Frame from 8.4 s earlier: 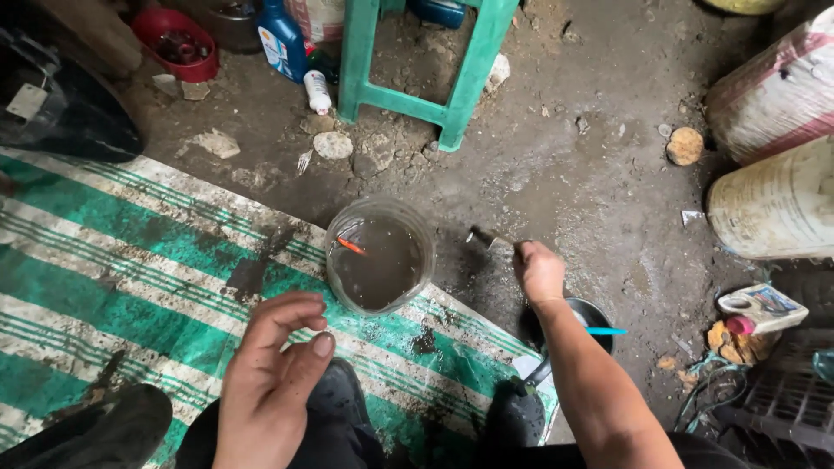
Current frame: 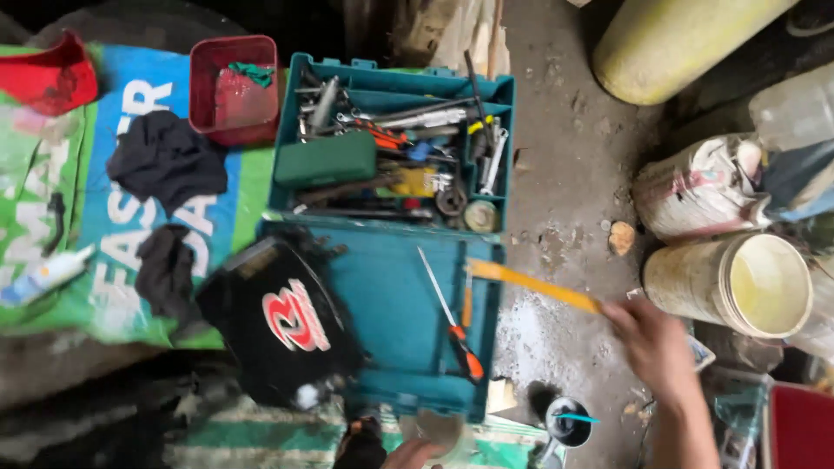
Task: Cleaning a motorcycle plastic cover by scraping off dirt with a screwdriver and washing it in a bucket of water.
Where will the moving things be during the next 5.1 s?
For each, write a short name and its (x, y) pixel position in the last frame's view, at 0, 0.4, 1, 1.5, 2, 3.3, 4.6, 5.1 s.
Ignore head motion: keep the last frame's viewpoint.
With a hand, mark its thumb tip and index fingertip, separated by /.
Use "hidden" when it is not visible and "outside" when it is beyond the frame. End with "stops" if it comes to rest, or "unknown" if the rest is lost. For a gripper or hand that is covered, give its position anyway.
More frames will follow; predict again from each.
dirty black plastic motorcycle cover: (502, 395) (502, 395) (502, 395) (496, 386) (509, 394) (515, 382) (510, 377) (513, 392)
yellow-handled brush: (547, 289) (636, 464) (562, 436) (583, 412) (557, 449) (519, 420) (519, 409) (522, 398)
left hand: (440, 466)/(442, 445) outside (517, 427)/(511, 419) (489, 398)/(496, 366) (498, 397)/(520, 382) (497, 375)/(526, 373) (498, 364)/(520, 363) (514, 374)/(525, 374)
right hand: (604, 308)/(612, 330) outside/(661, 456) (558, 430)/(554, 431) (588, 429)/(577, 409) outside/(563, 448) (532, 442)/(523, 420) (526, 426)/(518, 409) (530, 413)/(522, 397)

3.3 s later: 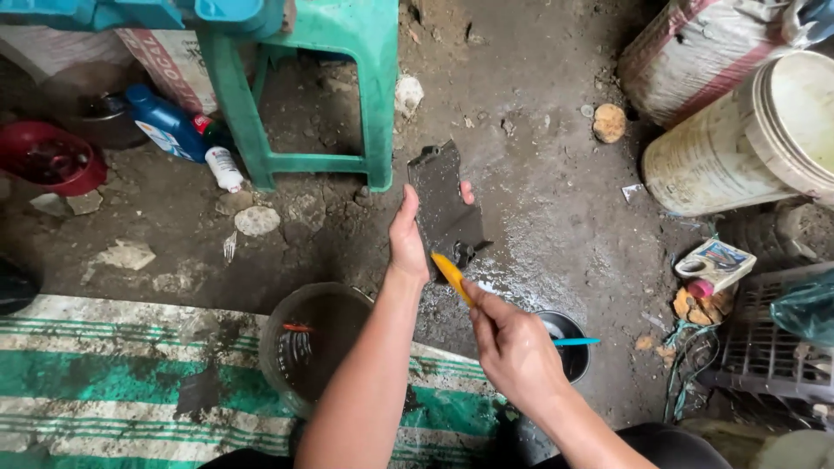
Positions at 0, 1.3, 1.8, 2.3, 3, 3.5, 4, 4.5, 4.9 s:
dirty black plastic motorcycle cover: (446, 208) (448, 236) (450, 251) (453, 244) (448, 247) (451, 241) (456, 248) (451, 235) (447, 222)
yellow-handled brush: (456, 280) (455, 261) (460, 238) (458, 226) (460, 239) (453, 272) (470, 228) (452, 286) (452, 303)
left hand: (408, 184)/(463, 183) (423, 205)/(465, 212) (447, 207)/(471, 221) (454, 206)/(472, 216) (435, 217)/(465, 223) (431, 210)/(462, 213) (444, 213)/(472, 217) (440, 198)/(464, 196) (431, 194)/(447, 169)
right hand: (479, 315)/(465, 283) (469, 288)/(456, 266) (474, 261)/(461, 242) (470, 250)/(458, 231) (476, 264)/(462, 244) (472, 303)/(455, 281) (486, 257)/(474, 235) (472, 315)/(456, 300) (477, 336)/(460, 329)

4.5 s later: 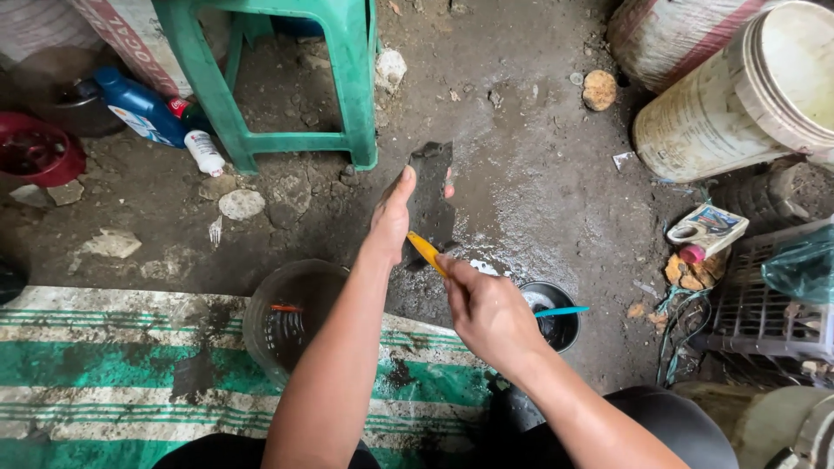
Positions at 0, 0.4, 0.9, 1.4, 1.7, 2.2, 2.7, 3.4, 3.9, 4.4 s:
dirty black plastic motorcycle cover: (430, 205) (426, 193) (429, 199) (448, 219) (425, 212) (420, 218) (414, 228) (424, 240) (427, 230) (436, 221)
yellow-handled brush: (430, 255) (431, 273) (441, 225) (449, 201) (434, 238) (426, 247) (423, 264) (431, 270) (433, 273) (439, 257)
left hand: (414, 166)/(442, 164) (405, 162)/(423, 137) (400, 167)/(446, 159) (432, 182)/(469, 185) (398, 186)/(432, 175) (355, 180)/(410, 163) (358, 192)/(391, 180) (365, 202)/(422, 206) (360, 210)/(412, 190) (380, 208)/(419, 174)
right hand: (450, 283)/(435, 269) (456, 304)/(440, 298) (458, 250)/(444, 231) (465, 231)/(453, 208) (452, 270)/(437, 246) (451, 279)/(434, 257) (449, 294)/(431, 275) (459, 300)/(441, 279) (460, 310)/(444, 288) (464, 297)/(450, 271)

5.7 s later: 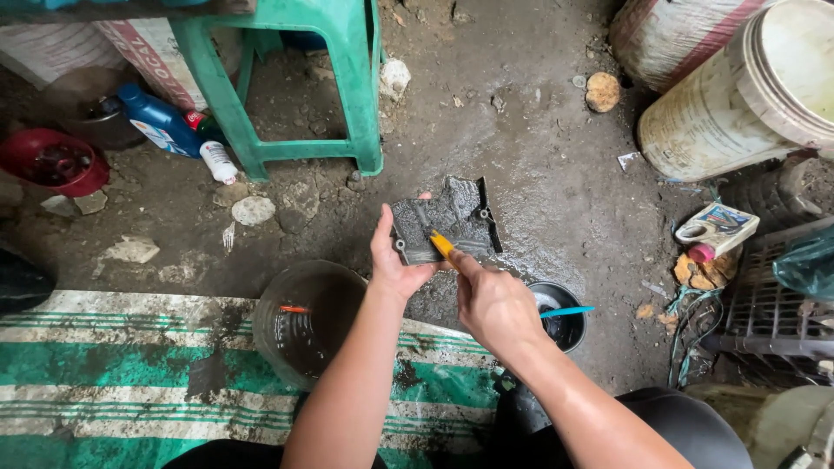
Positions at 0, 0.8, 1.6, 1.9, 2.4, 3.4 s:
dirty black plastic motorcycle cover: (446, 223) (441, 227) (426, 218) (436, 213) (427, 210) (439, 214)
yellow-handled brush: (447, 249) (429, 229) (435, 246) (439, 240) (435, 254) (445, 258)
left hand: (383, 205)/(425, 196) (388, 215)/(421, 200) (371, 209)/(403, 191) (383, 206)/(413, 187) (370, 197)/(409, 180) (385, 198)/(421, 188)
right hand: (464, 279)/(452, 260) (447, 258)/(436, 238) (457, 276)/(443, 259) (456, 270)/(447, 254) (454, 289)/(443, 272) (467, 283)/(459, 263)

